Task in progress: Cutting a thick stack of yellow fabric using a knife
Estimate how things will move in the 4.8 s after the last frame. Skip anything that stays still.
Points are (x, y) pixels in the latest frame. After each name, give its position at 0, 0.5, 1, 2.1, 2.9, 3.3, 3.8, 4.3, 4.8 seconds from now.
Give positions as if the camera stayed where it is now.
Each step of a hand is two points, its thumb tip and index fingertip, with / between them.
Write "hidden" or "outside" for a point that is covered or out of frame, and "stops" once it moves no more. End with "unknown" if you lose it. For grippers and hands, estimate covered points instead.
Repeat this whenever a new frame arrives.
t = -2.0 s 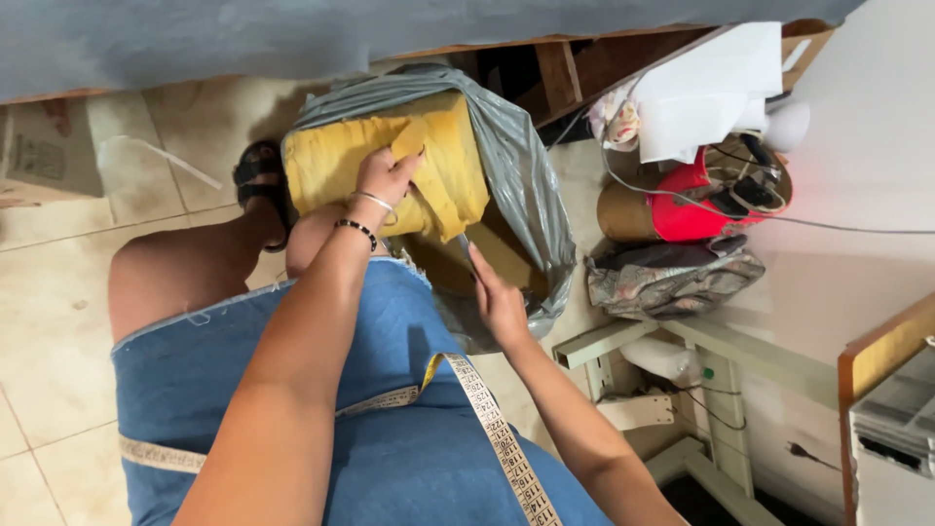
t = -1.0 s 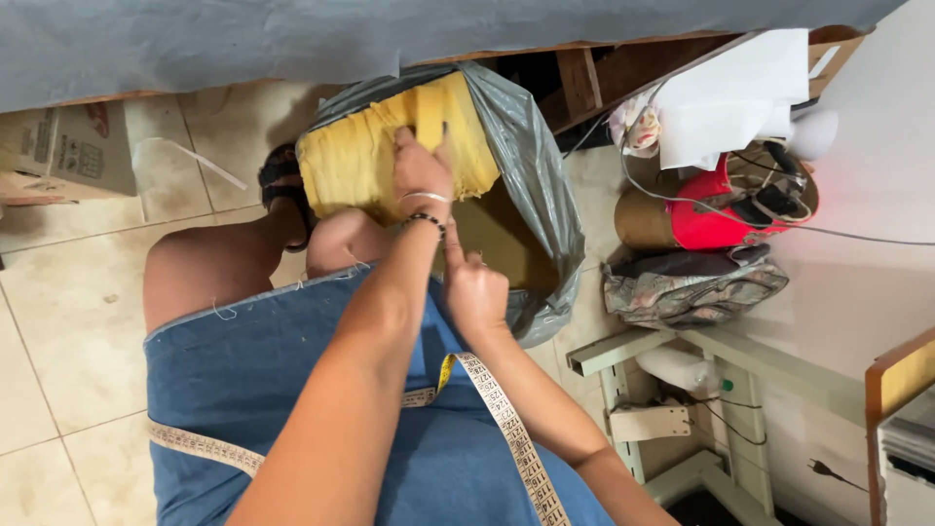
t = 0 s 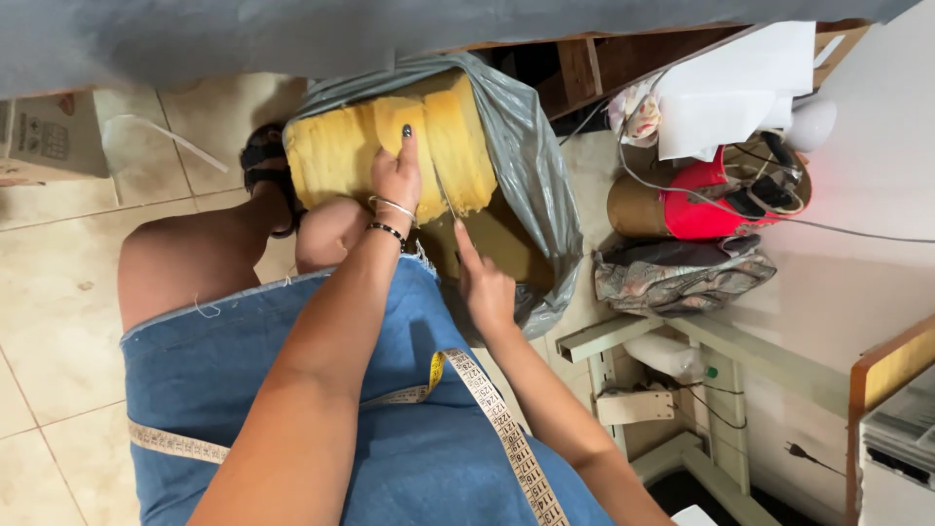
thick stack of yellow fabric: (390, 150) (386, 144) (392, 145) (402, 154) (403, 158) (400, 150) (403, 157) (402, 151) (386, 126)
knife: (449, 202) (447, 127) (439, 183) (459, 233) (444, 213) (458, 188) (442, 210) (490, 215) (432, 95)
left hand: (408, 138)/(405, 137) (403, 146)/(397, 142) (399, 133)/(378, 147) (402, 160)/(386, 171) (391, 162)/(373, 176) (381, 175)/(364, 184) (383, 177)/(366, 190) (387, 173)/(372, 181) (354, 116)/(314, 111)
right hand: (466, 263)/(455, 226) (462, 190)/(453, 150) (459, 240)/(447, 201) (471, 287)/(463, 253) (465, 270)/(454, 231) (478, 247)/(471, 209) (457, 262)/(448, 226) (497, 262)/(499, 239) (433, 123)/(429, 115)

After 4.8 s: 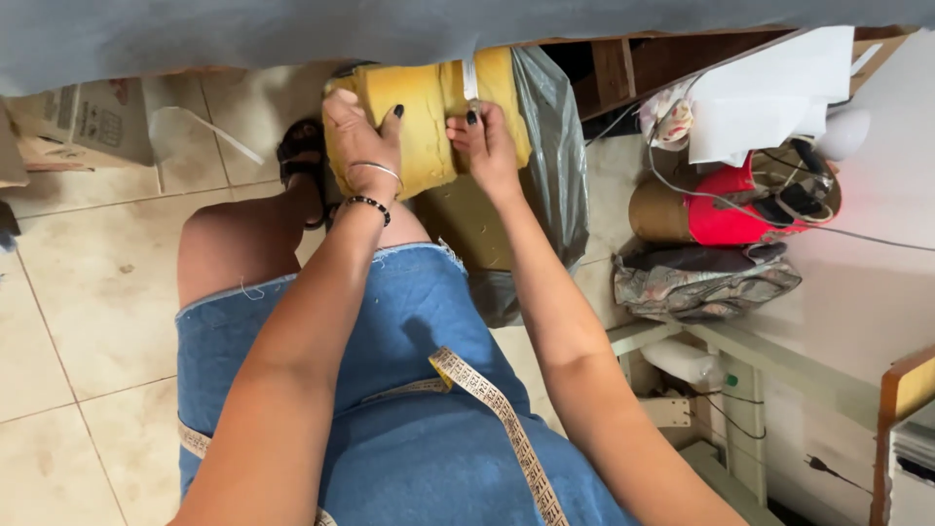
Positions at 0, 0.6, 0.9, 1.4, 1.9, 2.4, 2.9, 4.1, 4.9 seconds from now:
thick stack of yellow fabric: (424, 120) (424, 124) (430, 132) (499, 180) (463, 174) (478, 182) (502, 194) (425, 133) (515, 195)
knife: (470, 91) (466, 97) (487, 95) (569, 100) (569, 162) (597, 192) (620, 194) hidden hidden
large gray plastic bag: (532, 193) (532, 193) (532, 193) (532, 193) (532, 193) (532, 193) (532, 193) (499, 193) (560, 265)
left hand: (392, 110)/(355, 103) (458, 117)/(392, 117) (443, 128)/(417, 132) (524, 160)/(515, 172) (482, 163)/(472, 173) (507, 169)/(493, 184) (525, 197)/(516, 208) (431, 126)/(418, 139) (526, 189)/(514, 195)
right hand: (471, 118)/(465, 111) (466, 126)/(457, 121) (487, 120)/(485, 113) (558, 134)/(568, 126) (548, 178)/(569, 174) (550, 191)/(574, 202) (582, 223)/(593, 213) (513, 271)/(533, 273) (606, 341)/(622, 338)

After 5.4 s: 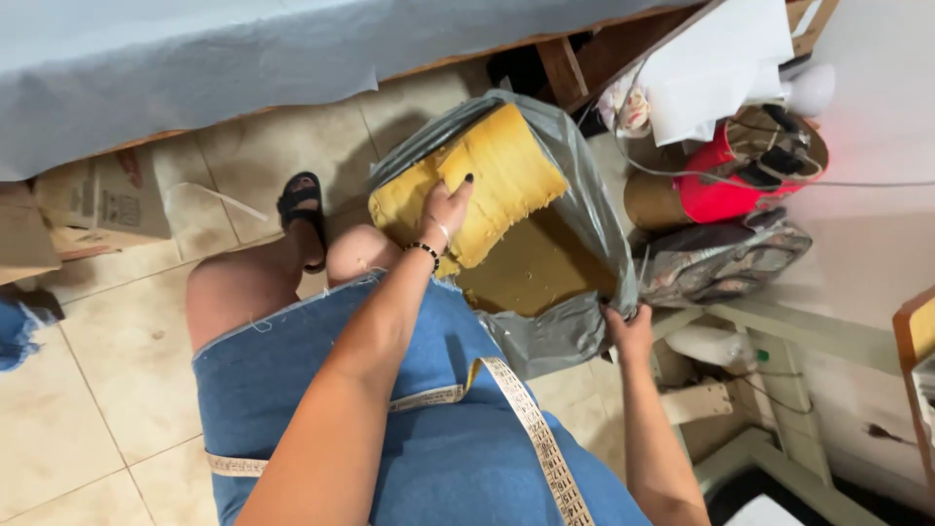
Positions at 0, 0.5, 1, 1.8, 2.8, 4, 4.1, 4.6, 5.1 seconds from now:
thick stack of yellow fabric: (470, 187) (486, 187) (480, 184) (496, 209) (490, 195) stops
knife: (641, 285) (541, 191) (485, 144) (520, 259) (518, 139) (528, 154) (513, 161) (501, 185) (504, 183)
large gray plastic bag: (541, 243) (560, 246) stops
left hand: (477, 177)/(463, 189) (487, 185)/(473, 198) (486, 187)/(479, 198) (482, 204)/(468, 211) (487, 189)/(461, 176) (482, 188)/(474, 203) (481, 184)/(473, 201) (491, 188)/(477, 206) (492, 183)/(480, 196)
right hand: (608, 306)/(631, 306) (552, 231)/(548, 198) (509, 182)/(495, 156) (532, 301)/(526, 273) (516, 174)/(511, 172) (541, 192)/(535, 177) (528, 203)/(531, 174) (519, 221)/(515, 192) (517, 223)/(515, 190)

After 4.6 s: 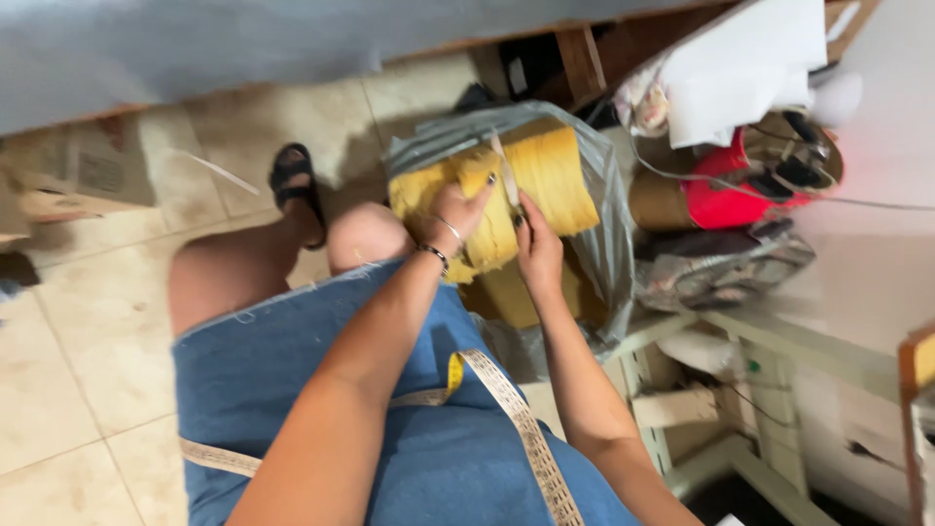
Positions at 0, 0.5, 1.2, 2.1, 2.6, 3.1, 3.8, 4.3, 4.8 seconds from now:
knife: (508, 181) (511, 178) (510, 175) (507, 172) (506, 171) (511, 172) (506, 184) (530, 180) (505, 199)
left hand: (498, 183)/(481, 200) (499, 178)/(485, 189) (496, 185)/(479, 192) (494, 184)/(477, 193) (489, 178)/(480, 184) (496, 182)/(483, 186) (497, 190)/(477, 194) (485, 190)/(478, 196) (478, 181)/(471, 183)
right hand: (524, 220)/(522, 190) (522, 222)/(522, 187) (520, 218)/(521, 185) (518, 215)/(519, 184) (514, 218)/(519, 184) (519, 216)/(523, 182) (489, 233)/(519, 192) (536, 229)/(543, 201) (514, 240)/(508, 205)

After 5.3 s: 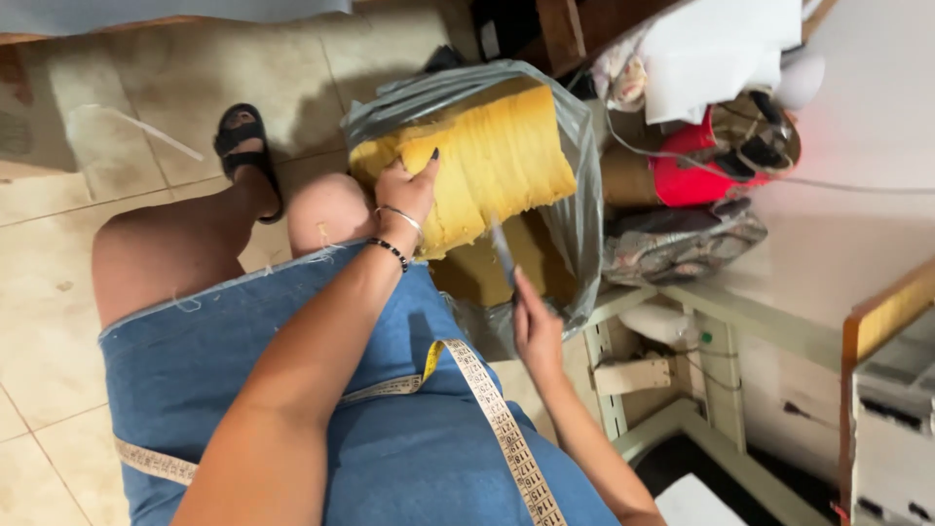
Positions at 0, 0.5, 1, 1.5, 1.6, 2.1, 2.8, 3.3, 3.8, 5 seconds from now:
thick stack of yellow fabric: (470, 167) (468, 172) (476, 172) (485, 165) (489, 168) (496, 165) (507, 179) (507, 176) (501, 172) (496, 172)
knife: (504, 254) (458, 116) (488, 249) (466, 136) (480, 197) (535, 249) (538, 158) (537, 154) (513, 152) (499, 148)
left hand: (439, 154)/(425, 159) (441, 159)/(431, 161) (435, 166)/(423, 174) (428, 154)/(416, 161) (427, 150)/(416, 157) (442, 153)/(427, 158) (513, 147)/(477, 154) (523, 177)/(470, 155) (471, 167)/(449, 152) (459, 153)/(437, 171)
right hand: (519, 305)/(513, 271) (481, 172)/(469, 134) (506, 298)/(497, 262) (490, 196)/(480, 159) (492, 243)/(486, 209) (535, 298)/(540, 268) (501, 207)/(526, 182) (487, 203)/(509, 187) (475, 192)/(494, 165) (507, 193)/(515, 161)

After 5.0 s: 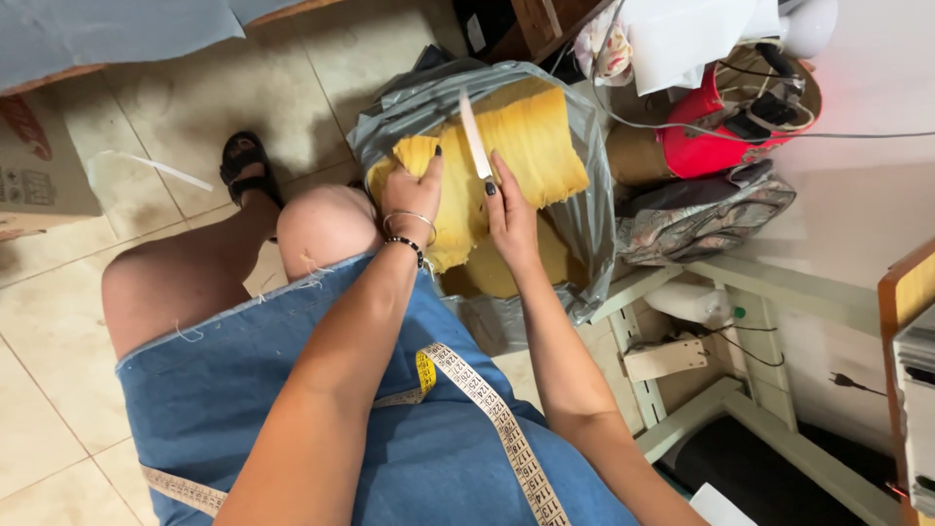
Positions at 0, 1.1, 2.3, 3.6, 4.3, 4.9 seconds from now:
thick stack of yellow fabric: (482, 169) (483, 163) (485, 155) (487, 159) (472, 147) (468, 136)
knife: (478, 146) (484, 274) (490, 286) (466, 127) (449, 117) (478, 112)
left hand: (441, 155)/(424, 176) (413, 148)/(404, 167) (415, 140)/(405, 160) (450, 173)/(413, 161) (436, 142)/(393, 167) (408, 142)/(396, 163)
right hand: (492, 190)/(496, 156) (502, 309)/(492, 282) (514, 322)/(501, 296) (441, 181)/(456, 145) (441, 155)/(444, 169) (461, 157)/(456, 142)

